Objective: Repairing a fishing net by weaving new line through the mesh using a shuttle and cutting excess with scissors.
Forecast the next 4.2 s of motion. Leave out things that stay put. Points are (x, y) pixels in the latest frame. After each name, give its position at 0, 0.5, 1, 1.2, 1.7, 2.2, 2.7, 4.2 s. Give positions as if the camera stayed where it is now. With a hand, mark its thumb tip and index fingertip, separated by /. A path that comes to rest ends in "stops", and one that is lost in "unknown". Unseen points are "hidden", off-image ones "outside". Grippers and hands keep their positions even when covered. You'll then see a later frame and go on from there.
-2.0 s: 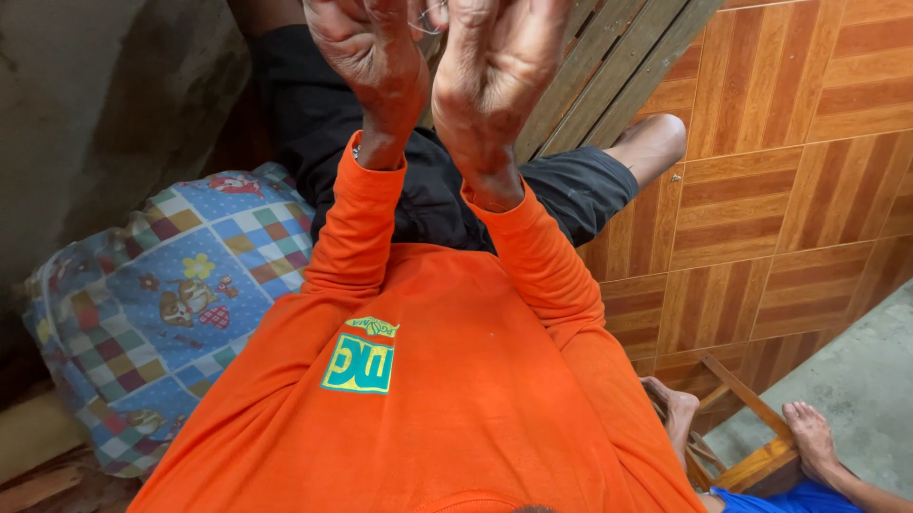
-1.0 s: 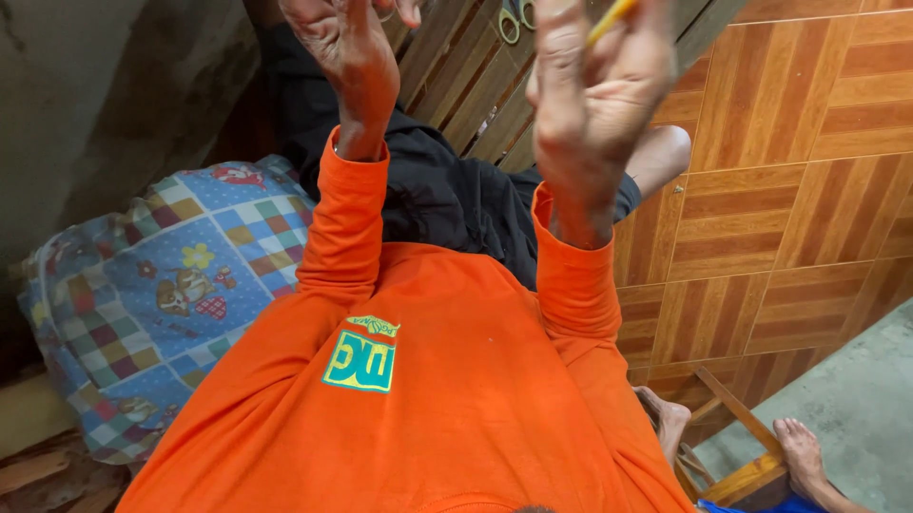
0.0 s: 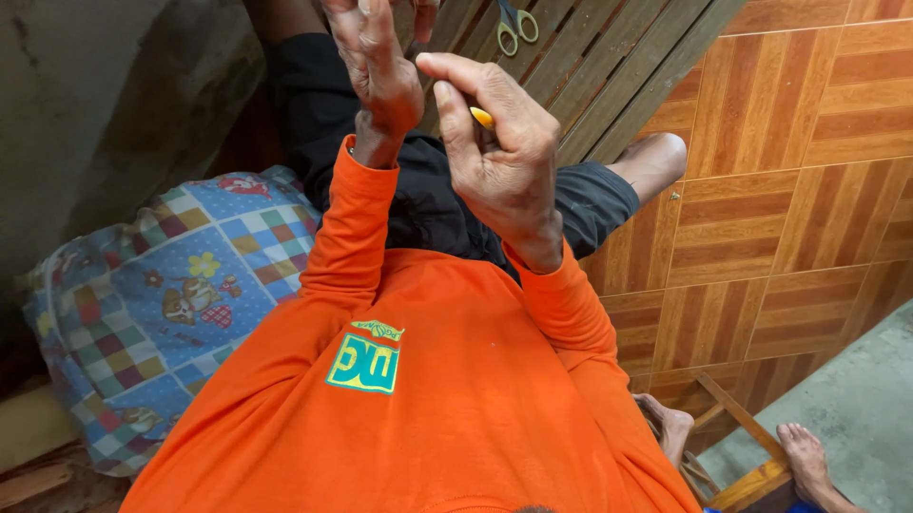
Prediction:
yellow netting shuttle: (484, 120) (463, 110) (442, 114) (452, 118) (432, 147) (423, 140) (562, 100) (588, 39)
pale mesh fishing net: (405, 3) (411, 14) (401, 15) (397, 14) (407, 12) (412, 5) outside outside
left hand: outside (379, 12)/outside (366, 12)/(380, 4) (365, 3)/(391, 22) (374, 21)/(385, 15) (414, 23)/(407, 11) outside outside
right hand: (444, 87)/(425, 66) (453, 77)/(435, 65) (433, 82)/(418, 71) (439, 88)/(419, 76) (402, 110)/(386, 75) (410, 107)/(396, 76) (533, 63)/(493, 12) outside

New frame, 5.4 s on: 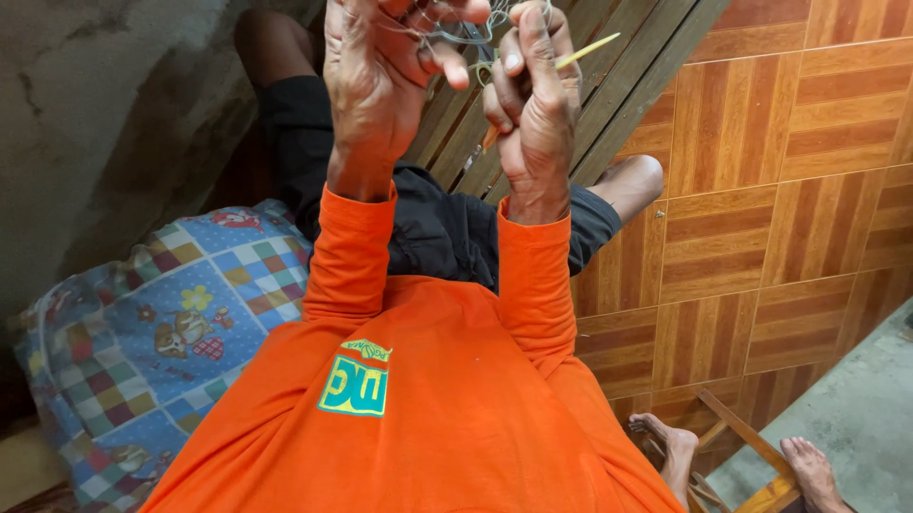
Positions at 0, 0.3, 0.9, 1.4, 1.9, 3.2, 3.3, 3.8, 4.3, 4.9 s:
yellow netting shuttle: (549, 73) (544, 97) (509, 172) (491, 172) (497, 174) (454, 67) (444, 69) (437, 58) (456, 64) (551, 15)
pale mesh fishing net: (464, 20) (427, 17) (407, 23) (410, 18) (427, 18) outside outside outside outside outside
left hand: (357, 6)/outside (354, 3)/outside (331, 12)/outside (369, 16)/outside (423, 39)/(376, 30) (342, 44)/(363, 42) (341, 42)/(365, 40) (361, 27)/(382, 34) (375, 26)/(397, 32) (489, 13)/(489, 24)
right hand: (538, 19)/(516, 20) (512, 63)/(482, 41) (457, 129)/(434, 114) (433, 125)/(409, 105) (437, 123)/(418, 89) (464, 86)/(459, 51) (458, 90)/(447, 59) (451, 76)/(443, 55) (472, 77)/(480, 52) (562, 26)/outside

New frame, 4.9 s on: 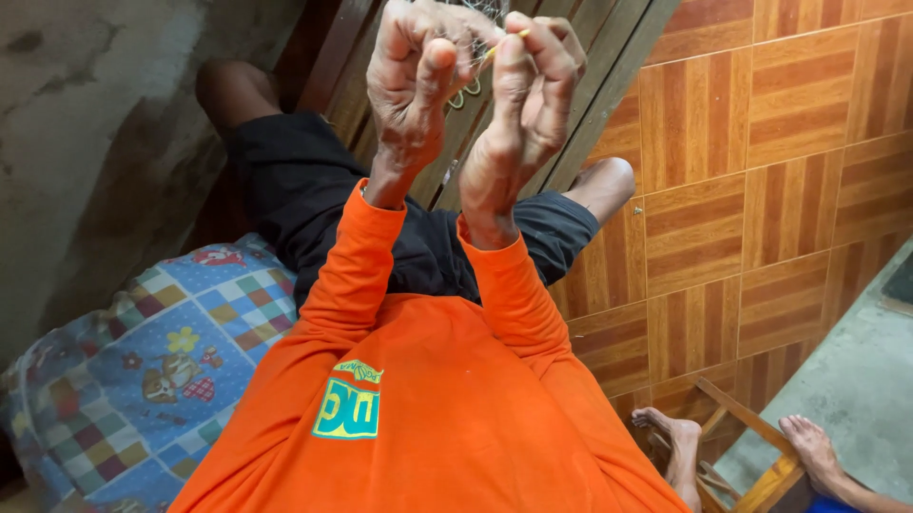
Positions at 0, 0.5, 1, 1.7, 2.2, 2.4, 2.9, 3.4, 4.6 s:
yellow netting shuttle: (502, 46) (575, 26) (639, 8) outside outside outside outside (544, 20) (505, 102)
pale mesh fishing net: (471, 14) outside outside outside outside outside outside outside outside

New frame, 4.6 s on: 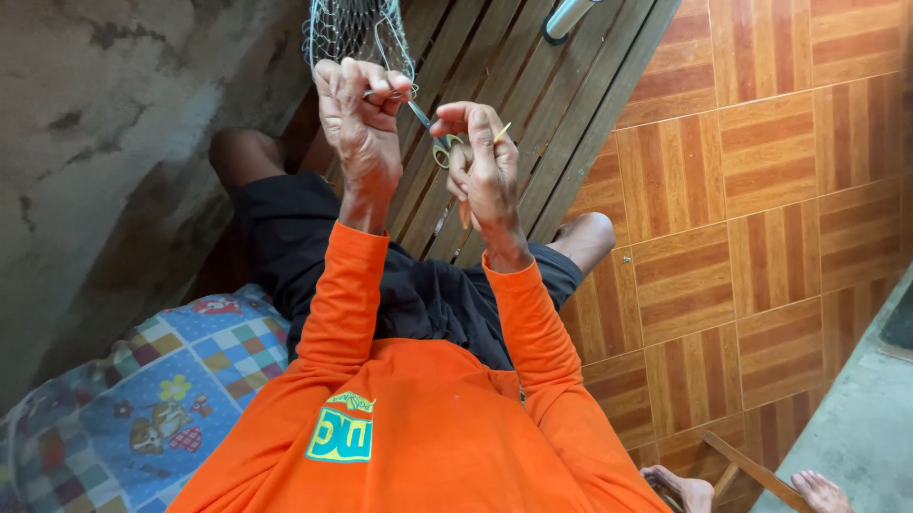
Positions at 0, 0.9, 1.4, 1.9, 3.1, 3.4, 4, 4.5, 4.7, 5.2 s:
yellow netting shuttle: (481, 164) (425, 169) (466, 136) (471, 134) (469, 138) (434, 149) (406, 139) (382, 130) stops
pale mesh fishing net: (357, 29) (322, 53) (401, 47) (398, 45) (384, 42) (324, 34) (335, 46) (337, 44) (337, 52) (360, 59)
yellow-handled scissors: (434, 131) (434, 131) (434, 131) (434, 131) (434, 131) (434, 131) (425, 133) (456, 148) (441, 145) (406, 124)
left hand: (348, 69)/(352, 91) (303, 60)/(339, 102) (311, 22)/(317, 38) (302, 40)/(314, 48) (301, 65)/(310, 73) (299, 68)/(309, 74) (311, 71)/(317, 79) (307, 74)/(321, 80) (315, 76)/(328, 84) (329, 79)/(338, 88)
right hand: (477, 114)/(441, 115) (427, 113)/(384, 114) (492, 82)/(474, 72) (492, 95)/(482, 75) (496, 90)/(476, 74) (469, 96)/(447, 91) (444, 157)/(454, 131) (455, 169)/(466, 165) (448, 177)/(463, 155) (420, 157)/(444, 128)

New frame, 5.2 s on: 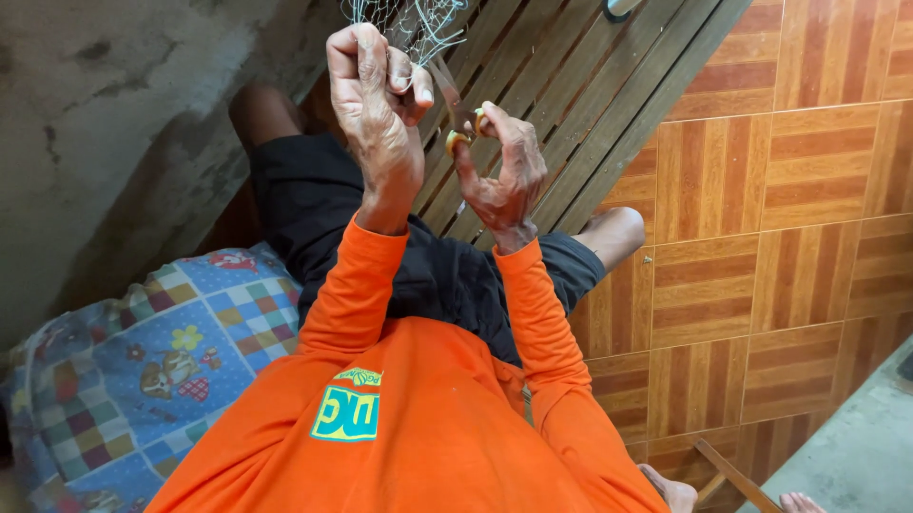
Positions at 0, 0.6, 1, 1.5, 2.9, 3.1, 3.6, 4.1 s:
yellow netting shuttle: (422, 103) (422, 103) (422, 103) (422, 103) (422, 103) (422, 103) (424, 79) (427, 52)
pale mesh fishing net: (408, 21) (416, 24) (410, 25) (407, 29) (379, 19) (367, 20) (373, 20) (317, 1)
left hand: (371, 41)/(380, 52) (388, 50)/(395, 59) (378, 47)/(389, 60) (373, 50)/(383, 61) (351, 46)/(364, 63) (335, 46)/(350, 54) (342, 43)/(358, 52) (272, 33)/(296, 52)
right hand: (457, 137)/(488, 108) (456, 132)/(490, 105) (451, 134)/(485, 107) (446, 140)/(484, 111) (465, 121)/(487, 106) (471, 129)/(489, 115) (382, 155)/(394, 114) (421, 4)/outside

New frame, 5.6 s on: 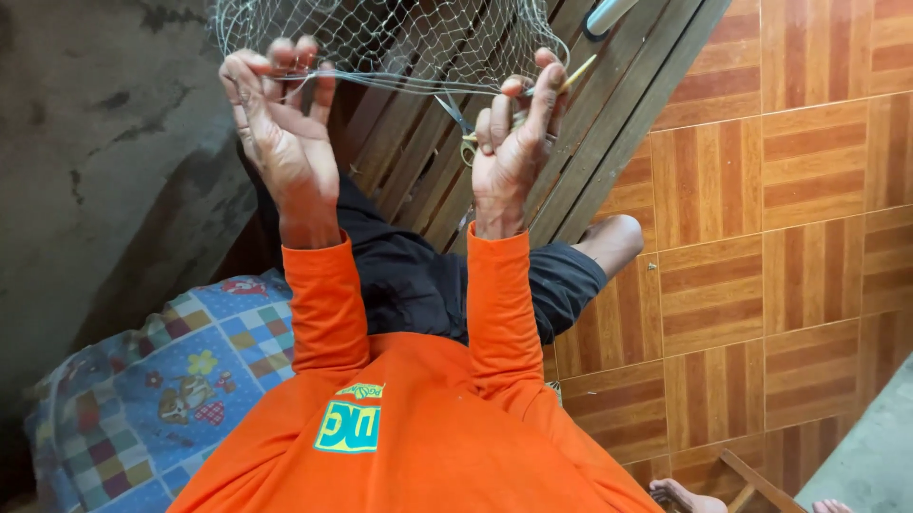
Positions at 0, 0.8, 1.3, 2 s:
pale mesh fishing net: (399, 40) (441, 47) (436, 53) (426, 52)
left hand: (233, 77)/(264, 76) (328, 54)/(333, 66) (326, 64)/(328, 76) (303, 56)/(310, 59)

